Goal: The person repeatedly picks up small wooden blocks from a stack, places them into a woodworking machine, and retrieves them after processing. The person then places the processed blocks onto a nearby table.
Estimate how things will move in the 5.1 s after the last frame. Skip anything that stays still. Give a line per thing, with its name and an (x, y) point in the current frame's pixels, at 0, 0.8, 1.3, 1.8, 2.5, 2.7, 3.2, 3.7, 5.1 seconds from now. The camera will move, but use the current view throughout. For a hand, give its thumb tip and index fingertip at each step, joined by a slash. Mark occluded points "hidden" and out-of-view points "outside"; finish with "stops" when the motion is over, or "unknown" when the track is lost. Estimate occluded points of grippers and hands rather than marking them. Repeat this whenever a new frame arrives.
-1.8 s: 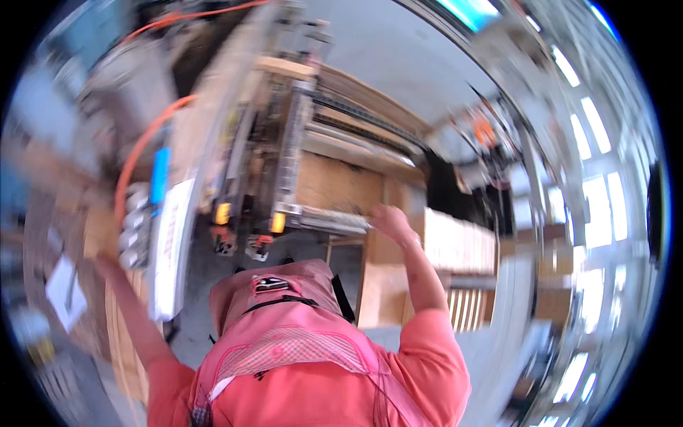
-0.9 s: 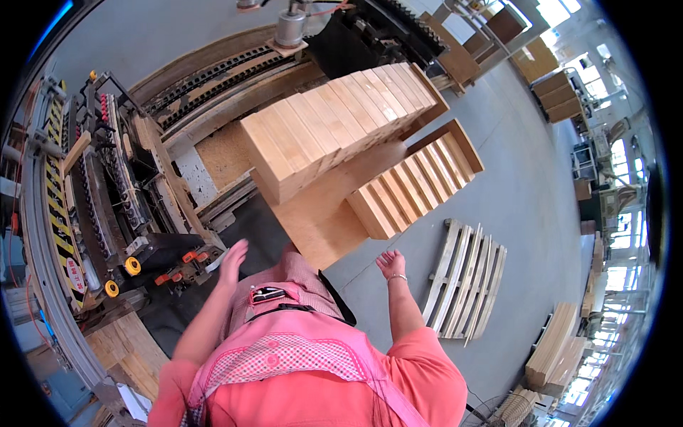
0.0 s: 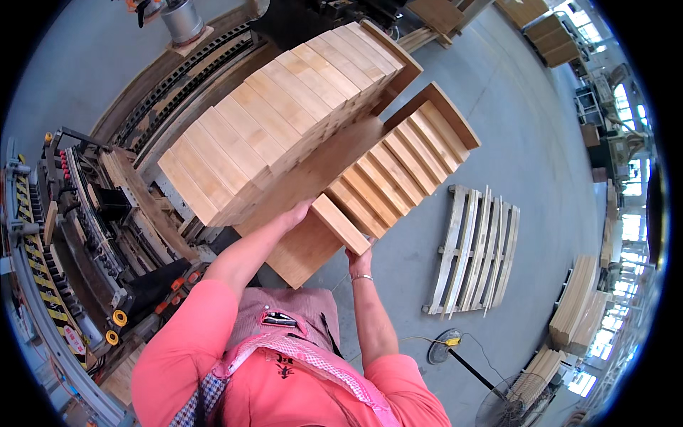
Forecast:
small wooden block: (50, 222) (50, 222) (50, 222) (50, 222) (50, 222) (50, 222) (50, 222) (56, 225) (94, 287)
stack of wooden blocks: (339, 224) (333, 198) (217, 163) (225, 165) (189, 187) (189, 187) hidden hidden hidden
small wooden block: hidden hidden hidden hidden (191, 149) (130, 146) (51, 217) (55, 222) (58, 218)
left hand: (313, 196)/(320, 199) (277, 149)/(299, 156) (177, 131)/(198, 133) (185, 130)/(201, 142) (117, 241)/(124, 232) (105, 252)/(110, 243) (95, 265)/(97, 256) (92, 275)/(94, 267) (92, 281)/(96, 277)
right hand: (373, 237)/(358, 236) (400, 204)/(371, 203) (291, 166)/(268, 181) (294, 181)/(277, 196) (200, 176)/(214, 157) (143, 177)/(145, 155) (57, 215)/(53, 204) (60, 214)/(58, 208) (64, 215)/(60, 204)

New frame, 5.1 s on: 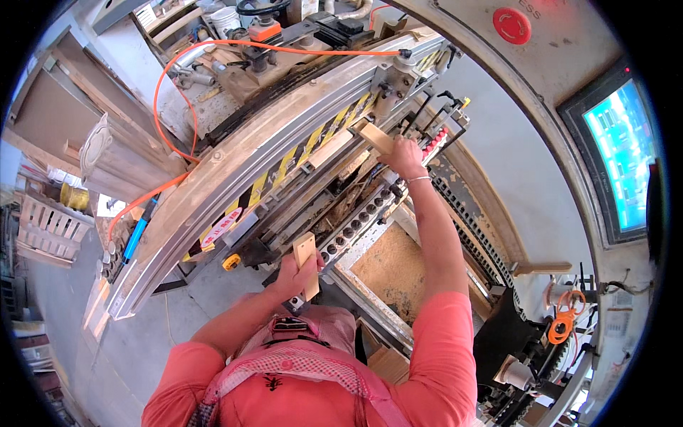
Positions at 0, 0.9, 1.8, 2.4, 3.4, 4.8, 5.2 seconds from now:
left hand: (313, 256)/(319, 262) (310, 257)/(315, 258) (311, 258)/(316, 258) (308, 253)/(319, 260) (318, 266)/(317, 268) stops
right hand: (383, 158)/(398, 148) (374, 150)/(389, 146) (370, 147)/(387, 142) (373, 147)/(387, 141) (376, 147)/(392, 141) (372, 144)/(386, 138) (371, 144)/(386, 136)

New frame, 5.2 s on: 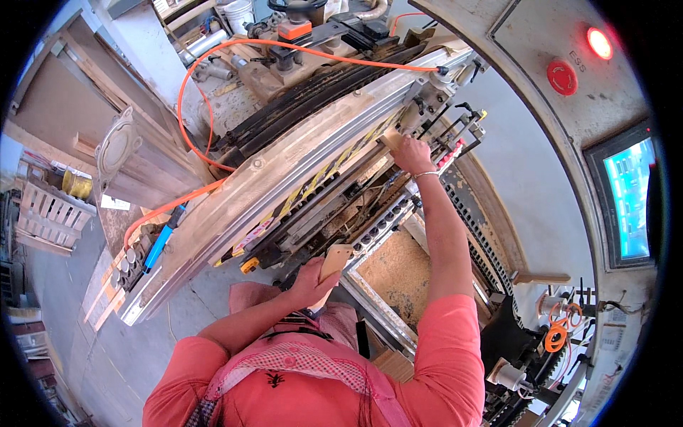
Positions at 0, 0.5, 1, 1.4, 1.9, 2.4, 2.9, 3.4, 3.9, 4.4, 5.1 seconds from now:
small wooden block: (331, 274) (329, 274) (328, 275) (331, 274) (291, 286) (169, 272) (184, 219) (188, 216) (165, 219) hidden hidden
small wooden block: (395, 141) (391, 143) (389, 145) (389, 142) (395, 144) (400, 149) hidden hidden hidden (399, 162) (399, 162)
left hand: (338, 276)/(335, 271) (337, 276)/(335, 272) (337, 275)/(335, 273) (338, 276)/(335, 271) (296, 289)/(300, 290) (158, 266)/(163, 264) (176, 214)/(177, 213) (181, 214)/(179, 213) (174, 231)/(167, 217) (179, 232)/(170, 230) (216, 280)/(213, 275)
right hand: (392, 152)/(406, 145) (389, 156)/(404, 146) (387, 157)/(401, 149) (389, 157)/(399, 152) (393, 153)/(406, 147) (402, 154)/(416, 136) (380, 302)/(385, 297) (353, 345)/(358, 337) (336, 351)/(342, 346) (325, 357)/(336, 355) (424, 425)/outside

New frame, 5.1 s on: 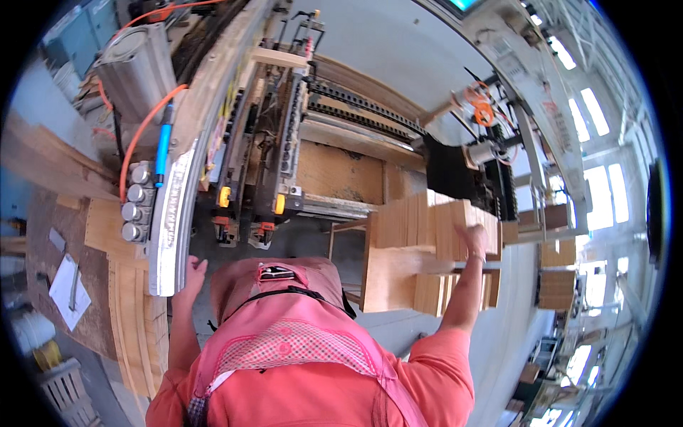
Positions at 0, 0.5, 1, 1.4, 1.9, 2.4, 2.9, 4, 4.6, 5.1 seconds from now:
small wooden block: (281, 59) (281, 59) (266, 61) (289, 65) (284, 139) (286, 151) stops
small wooden block: (464, 219) (344, 96) (264, 61) (288, 66) (293, 74) (264, 63) stops
left hand: (204, 262)/(198, 263) (265, 219)/(259, 215) (295, 180)/(290, 178) (291, 144)/(282, 136) (280, 133)/(288, 137) (288, 149)/(287, 152) (285, 152)/(286, 155) stops
right hand: (456, 228)/(471, 234) (354, 113)/(363, 107) (275, 69)/(279, 63) (305, 76)/(305, 66) (307, 89)/(310, 78) (276, 72)/(281, 63) (270, 73)/(279, 64) stops

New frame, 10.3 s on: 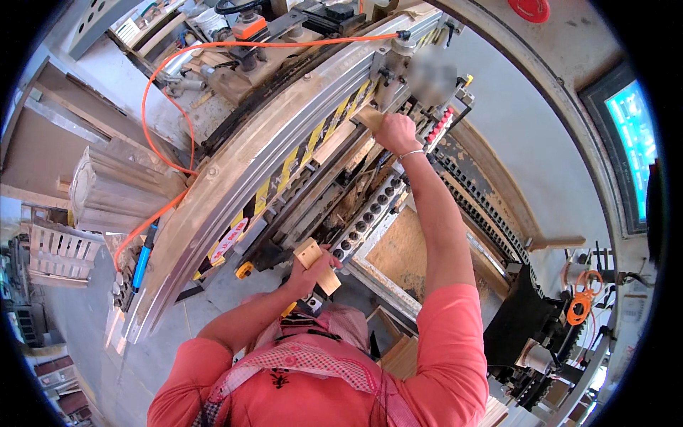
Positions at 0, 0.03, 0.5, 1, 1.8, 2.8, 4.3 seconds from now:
small wooden block: (317, 266) (318, 266) (318, 267) (263, 305) (166, 242) (182, 231) hidden
small wooden block: (372, 120) (373, 120) (372, 120) (369, 124) (377, 148) stops
left hand: (327, 257)/(328, 263) (327, 258)/(328, 264) (327, 257)/(329, 263) (242, 290)/(260, 288) (156, 238)/(164, 238) (178, 230)/(170, 226) (229, 297)/(230, 282)
right hand: (378, 133)/(388, 128) (379, 133)/(388, 128) (378, 131)/(387, 128) (380, 129)/(394, 123) (417, 218)/(426, 212) (417, 290)/(424, 283) (458, 410)/(471, 414)

